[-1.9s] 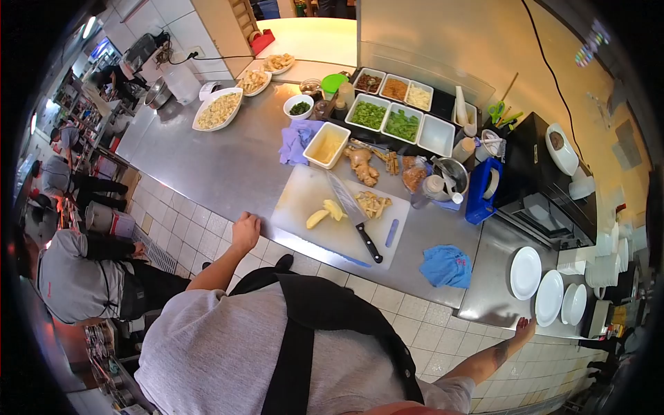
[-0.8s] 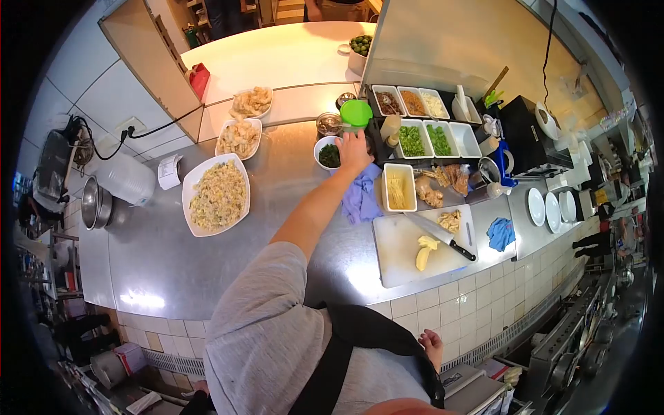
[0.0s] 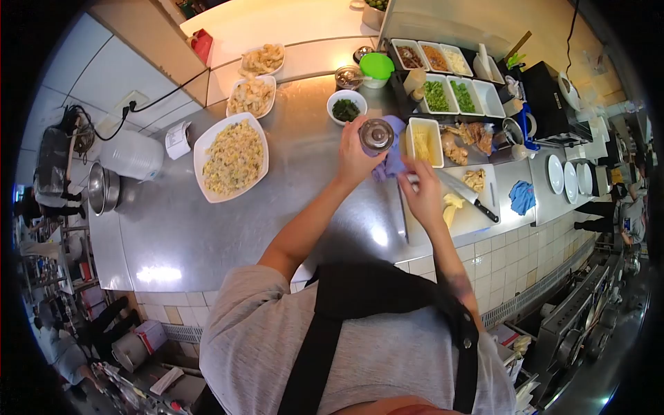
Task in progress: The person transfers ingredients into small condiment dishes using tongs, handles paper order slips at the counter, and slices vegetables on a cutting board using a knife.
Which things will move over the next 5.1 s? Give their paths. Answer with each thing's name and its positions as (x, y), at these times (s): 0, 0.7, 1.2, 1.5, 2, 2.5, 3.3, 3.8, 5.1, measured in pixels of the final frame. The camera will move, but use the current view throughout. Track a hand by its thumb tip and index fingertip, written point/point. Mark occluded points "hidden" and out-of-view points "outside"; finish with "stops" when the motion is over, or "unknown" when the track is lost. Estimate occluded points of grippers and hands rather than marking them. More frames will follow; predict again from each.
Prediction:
small glass jar: (376, 138) (316, 140) (316, 144) (316, 145) (317, 145) (332, 156) (346, 162) stops
clear glass jar lid: (378, 134) (315, 135) (316, 139) (317, 141) (320, 139) (336, 152) (354, 162) (343, 151) (323, 157)
small white condiment dish: (357, 5) (357, 5) (358, 4) (352, 9) (334, 22) (361, 202) stops
left hand: (384, 148)/(363, 117) (326, 160)/(299, 128) (327, 158)/(300, 128) (327, 160)/(302, 129) (327, 158)/(307, 130) (340, 170)/(320, 140) (351, 167)/(346, 156) (340, 153)/(335, 148) (312, 162)/(323, 158)
right hand: (401, 180)/(404, 165) (331, 38)/(333, 37) (347, 14)/(351, 10) (348, 7)/(349, 10) (335, 28)/(338, 24) (365, 220)/(364, 217) (495, 125)/(499, 128) (528, 115)/(531, 115) (384, 170)/(387, 168)

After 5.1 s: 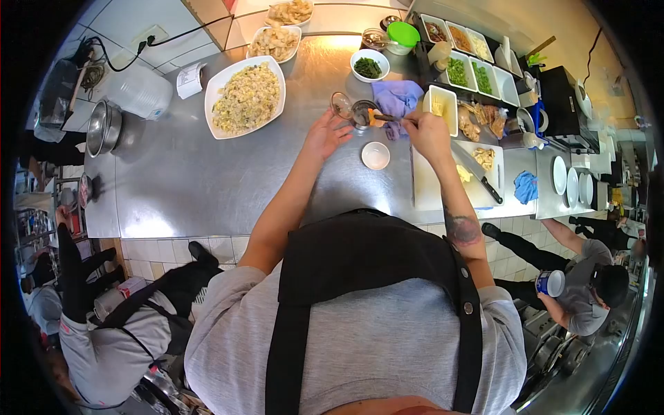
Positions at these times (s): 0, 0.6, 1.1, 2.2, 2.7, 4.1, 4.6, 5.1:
small glass jar: (363, 114) (363, 114) (363, 114) (351, 126) (356, 133) (359, 131) (359, 132) (380, 136)
clear glass jar lid: (341, 105) (339, 114) (338, 128) hidden hidden hidden hidden (341, 126)
small metal tongs: (386, 117) (391, 145) (366, 114) (396, 152) (394, 152) (394, 143) (398, 157) (392, 140)
left hand: (329, 108)/(340, 108) (328, 115)/(334, 116) (335, 129)/(328, 121) (355, 140)/(344, 106) (359, 146)/(350, 112) (363, 144)/(356, 111) (363, 145)/(355, 112) (377, 147)/(382, 114)
right hand: (404, 122)/(407, 122) (403, 148)/(407, 146) (377, 119)/(383, 116) (408, 161)/(409, 159) (402, 162)/(406, 162) (411, 155)/(412, 154) (407, 165)/(410, 162) (406, 148)/(407, 145)

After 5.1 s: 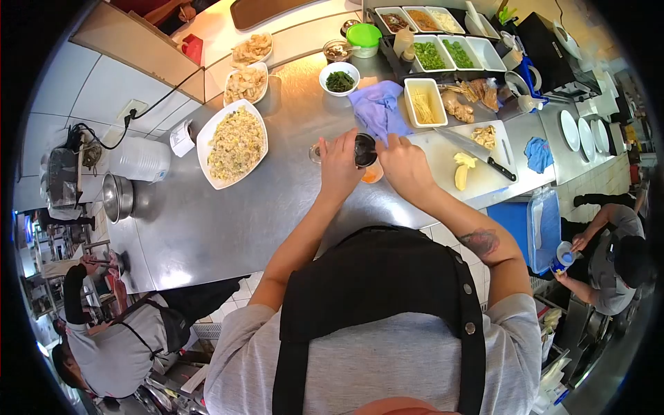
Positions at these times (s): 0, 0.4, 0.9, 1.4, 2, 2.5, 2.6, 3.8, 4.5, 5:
small glass jar: (363, 149) (358, 147) (336, 149) (362, 148) (362, 143) (371, 143) (372, 143) (332, 160) stops
small metal tongs: (372, 151) (377, 143) (381, 164) (373, 154) (382, 143) (375, 150) (376, 151) (399, 174) (386, 165) (382, 173)
left hand: (364, 161)/(356, 128) (365, 161)/(348, 127) (347, 162)/(322, 133) (367, 162)/(353, 128) (371, 156)/(354, 120) (374, 156)/(361, 121) (375, 156)/(363, 121) (339, 172)/(318, 143) (339, 175)/(320, 148) (338, 177)/(318, 148)
right hand: (388, 156)/(389, 152) (392, 150)/(391, 145) (396, 171)/(396, 168) (388, 156)/(390, 152) (403, 148)/(401, 146) (393, 166)/(394, 163) (394, 166)/(395, 163) (413, 179)/(416, 174) (401, 170)/(402, 167) (401, 177)/(403, 178)

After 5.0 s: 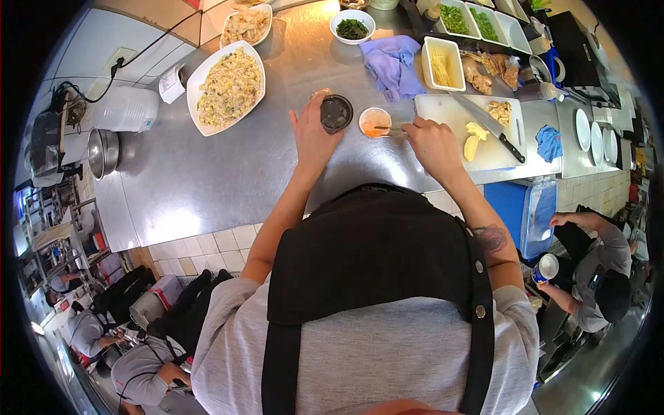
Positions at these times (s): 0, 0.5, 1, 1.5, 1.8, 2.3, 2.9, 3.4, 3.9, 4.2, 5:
small glass jar: (335, 113) (335, 115) (340, 116) (366, 115) (364, 115) (366, 114) (370, 113) (375, 114) (370, 109) (369, 110) (341, 110)
small metal tongs: (391, 130) (399, 124) (406, 113) (384, 111) (381, 118) (384, 121) (380, 115) (390, 109) (376, 115) (379, 120) (388, 127)
left hand: (341, 128)/(323, 95) (342, 130)/(323, 97) (345, 131)/(328, 97) (365, 128)/(362, 97) (367, 125)/(357, 97) (370, 126)/(359, 96) (379, 125)/(364, 94) (374, 123)/(369, 94) (378, 119)/(363, 91) (375, 121)/(359, 92) (346, 121)/(331, 93)
right hand: (412, 136)/(413, 138) (416, 128)/(415, 127) (423, 120)/(425, 117) (395, 121)/(400, 119) (392, 119)/(397, 119) (397, 122)/(402, 122) (395, 121)/(399, 121) (398, 108)/(413, 113) (386, 118)/(399, 123) (386, 126)/(395, 131) (397, 133)/(409, 139)

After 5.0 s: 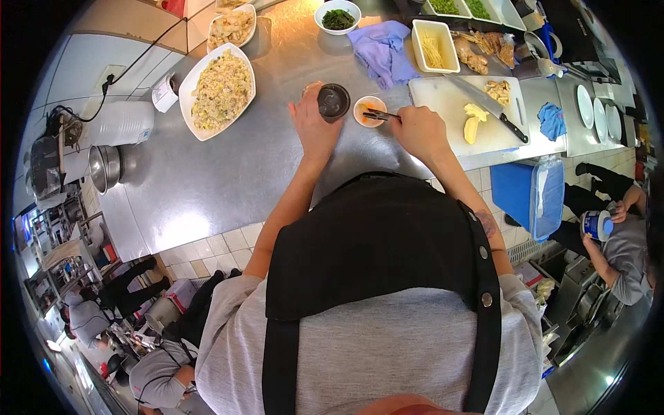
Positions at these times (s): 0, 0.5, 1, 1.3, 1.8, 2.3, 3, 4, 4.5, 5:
small glass jar: (333, 102) (341, 103) (327, 107) (331, 103) (353, 102) (342, 99) (312, 117) (321, 115) (332, 63) (335, 63)
small metal tongs: (382, 115) (394, 101) (378, 119) (393, 122) (374, 112) (377, 104) (373, 131) (424, 93) (593, 84) (557, 35)
left hand: (339, 113)/(321, 86) (348, 112)/(327, 84) (336, 118)/(313, 92) (341, 112)/(320, 85) (361, 113)/(343, 85) (349, 111)/(330, 84) (326, 128)/(297, 104) (333, 128)/(307, 101) (349, 75)/(318, 50) (354, 117)/(338, 86)
right hand: (391, 120)/(405, 125) (407, 110)/(418, 115) (391, 127)/(398, 127) (397, 124)/(403, 121) (379, 118)/(390, 115) (393, 115)/(398, 113) (385, 138)/(391, 134) (437, 104)/(440, 102) (596, 102)/(595, 103) (553, 37)/(563, 40)

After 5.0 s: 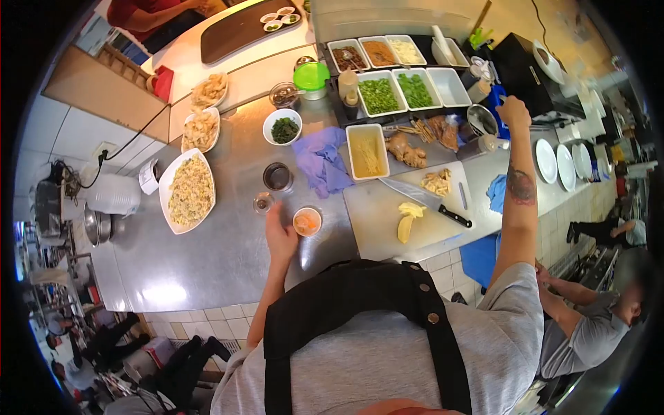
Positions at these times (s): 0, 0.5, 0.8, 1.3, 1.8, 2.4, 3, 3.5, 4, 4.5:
small glass jar: (277, 177) (277, 177) (277, 177) (277, 177) (277, 177) (277, 177) (277, 177) (273, 179) (285, 133) hidden
clear glass jar lid: (264, 202) (264, 202) (264, 202) (264, 202) (264, 202) (264, 202) (249, 204) (272, 174) (285, 130) hidden
small white condiment dish: (307, 221) (308, 219) (323, 179) (342, 152) (337, 159) (276, 234) (243, 255) (243, 241) (247, 111) (274, 73)
pinch of chopped green onion: hidden (378, 93) (384, 83) (332, 140) (335, 153) (271, 235) (238, 255) (237, 241) (241, 109) (271, 70)
left hand: (292, 227)/(277, 201) (317, 230)/(301, 204) (330, 193)/(315, 159) (350, 168)/(327, 120) (344, 178)/(317, 123) (284, 250)/(257, 218) (249, 270)/(229, 244) (247, 253)/(228, 230) (252, 119)/(230, 99) (277, 81)/(257, 60)
right hand: (497, 104)/(509, 103) (382, 92)/(383, 95) (385, 84)/(386, 81) (337, 142)/(337, 136) (344, 140)/(337, 136) (310, 181)/(312, 174) (252, 207)/(247, 198) (275, 182)/(269, 169) (286, 147)/(277, 120) (312, 112)/(304, 102)

